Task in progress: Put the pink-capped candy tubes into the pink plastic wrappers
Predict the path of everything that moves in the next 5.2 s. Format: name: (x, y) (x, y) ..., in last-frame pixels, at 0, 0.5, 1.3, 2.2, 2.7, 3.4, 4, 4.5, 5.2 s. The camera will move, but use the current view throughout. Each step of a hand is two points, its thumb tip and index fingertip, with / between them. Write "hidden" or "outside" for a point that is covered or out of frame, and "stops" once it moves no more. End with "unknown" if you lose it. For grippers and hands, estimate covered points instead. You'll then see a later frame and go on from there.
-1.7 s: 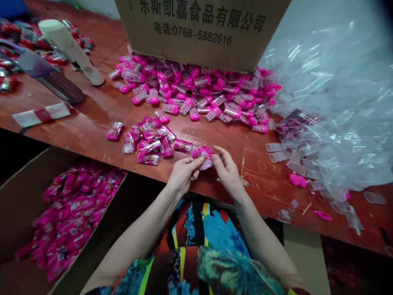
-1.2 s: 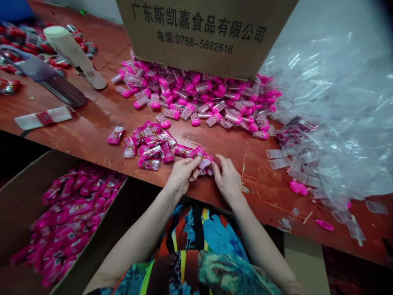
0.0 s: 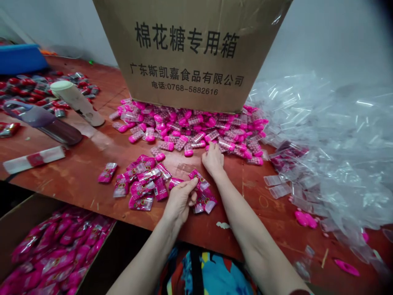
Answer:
pink plastic wrapper: (198, 180) (199, 189) (204, 202) (199, 202) (205, 207) (159, 178) hidden hidden hidden
pink-capped candy tube: (212, 147) (228, 196) (219, 217) (213, 215) (210, 213) (159, 178) hidden hidden hidden
pink plastic wrapper: hidden hidden hidden hidden hidden (204, 197) (215, 195) (213, 189) (202, 184)
left hand: (201, 177)/(195, 189) (197, 182)/(194, 193) (201, 194)/(199, 205) (211, 202)/(209, 222) (218, 215)/(214, 230) (188, 195)/(194, 208) (211, 200)/(207, 206) (218, 192)/(211, 205) (203, 180)/(195, 193)
right hand: (206, 152)/(208, 142) (228, 185)/(219, 185) (221, 209)/(221, 198) (218, 220)/(213, 201) (215, 219)/(211, 195) (215, 197)/(215, 197) (222, 198)/(220, 203) (216, 191)/(215, 198) (229, 150)/(222, 141)

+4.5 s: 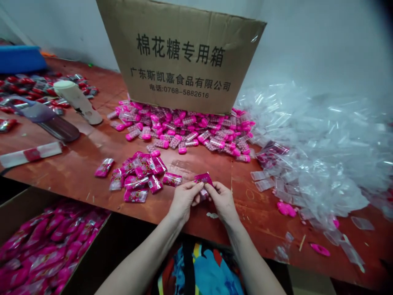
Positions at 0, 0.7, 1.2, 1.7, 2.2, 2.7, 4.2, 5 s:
pink plastic wrapper: (203, 181) (193, 176) (194, 181) (195, 186) (192, 191) (189, 190) (194, 194) (157, 175)
pink-capped candy tube: hidden (223, 143) (228, 183) (204, 200) (203, 208) (204, 202) (198, 202) (157, 175)
left hand: (207, 182)/(201, 195) (194, 172)/(187, 184) (194, 179)/(187, 187) (195, 182)/(191, 191) (203, 192)/(199, 208) (204, 193)/(198, 204) (201, 199)/(201, 213) (170, 176)/(180, 191)
right hand: (205, 183)/(205, 190) (220, 148)/(214, 140) (231, 180)/(228, 180) (204, 195)/(204, 188) (202, 203)/(203, 189) (204, 209)/(204, 188) (200, 210)/(200, 190) (202, 192)/(204, 195)

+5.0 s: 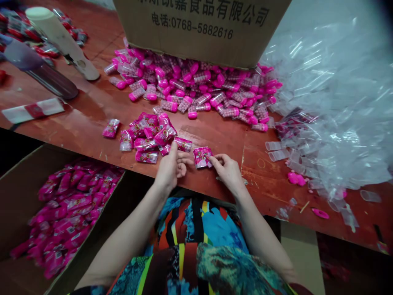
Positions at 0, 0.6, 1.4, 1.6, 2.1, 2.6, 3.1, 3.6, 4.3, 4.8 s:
pink plastic wrapper: (203, 157) (207, 151) (215, 155) (214, 159) (219, 146) (223, 145) (208, 147) (205, 152) stops
pink-capped candy tube: (260, 126) (260, 126) (260, 126) (260, 126) (260, 126) (260, 126) (245, 137) (227, 161) (219, 168) (217, 169)
left hand: (179, 137)/(189, 154) (216, 159)/(214, 160) (211, 157)/(211, 162) (218, 158)/(212, 166) (225, 146)/(216, 158) (225, 143)/(216, 154) (210, 146)/(202, 156) (204, 152)/(197, 161) (203, 154)/(200, 161) (213, 155)/(211, 170)
right hand: (211, 156)/(212, 160) (217, 156)/(218, 159) (216, 156)/(216, 160) (215, 157)/(214, 162) (224, 143)/(220, 154) unknown

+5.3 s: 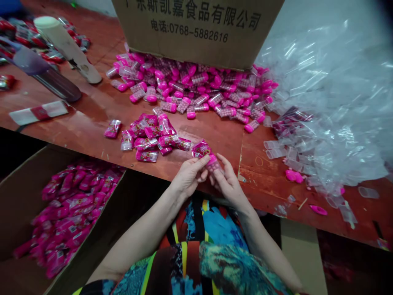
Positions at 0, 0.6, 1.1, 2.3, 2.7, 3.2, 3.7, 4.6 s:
pink plastic wrapper: (201, 151) (203, 157) (165, 134) stops
pink-capped candy tube: (212, 163) (207, 162) (165, 134) stops
pink plastic wrapper: hidden hidden (198, 156) (211, 148) (213, 146) (212, 142) (207, 149) (200, 151)
pink-capped candy tube: (252, 125) (252, 125) (252, 125) (252, 125) (252, 125) (250, 125) (243, 140) (212, 163)
left hand: (213, 155)/(209, 170) (216, 167)/(209, 180) (173, 139)/(181, 158) (212, 151)/(207, 158) (220, 146)/(210, 158) (216, 140)/(207, 151) (206, 143)/(200, 152) (210, 151)/(208, 166)
right hand: (213, 169)/(213, 154) (212, 164)/(204, 155) (205, 154)/(202, 147) (212, 149)/(215, 144) (218, 148)/(214, 142) (252, 129)/(243, 122) (238, 145)/(244, 138) (207, 169)/(210, 152)

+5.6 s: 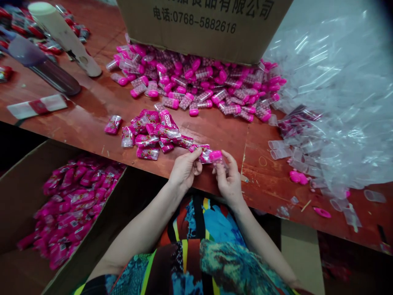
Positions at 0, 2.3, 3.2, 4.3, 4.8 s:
pink-capped candy tube: hidden (223, 162) (215, 167) (216, 169) (212, 163)
left hand: (204, 147)/(199, 160) (205, 149)/(204, 162) (213, 153)/(214, 169) (216, 157)/(216, 176) (215, 157)/(210, 173)

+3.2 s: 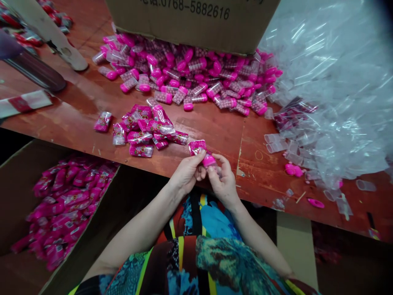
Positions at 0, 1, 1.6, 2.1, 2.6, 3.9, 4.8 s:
pink plastic wrapper: (198, 148) (201, 149) (198, 147) (198, 145) (202, 146) (176, 136) hidden
pink-capped candy tube: (210, 163) (211, 165) (206, 158) (207, 156) (208, 158) (176, 136) hidden
pink plastic wrapper: hidden hidden hidden hidden hidden (197, 149) (196, 132)
left hand: (207, 149)/(209, 165) (211, 153)/(211, 171) (209, 152)/(205, 169) (208, 153)/(205, 167) (211, 154)/(205, 166) (188, 143)/(193, 158) (200, 129)/(192, 144)
right hand: (209, 166)/(210, 157) (209, 166)/(210, 151) (206, 166)/(206, 150) (204, 165)/(208, 146) (202, 168)/(209, 146) (202, 151)/(198, 146) (200, 133)/(202, 131)

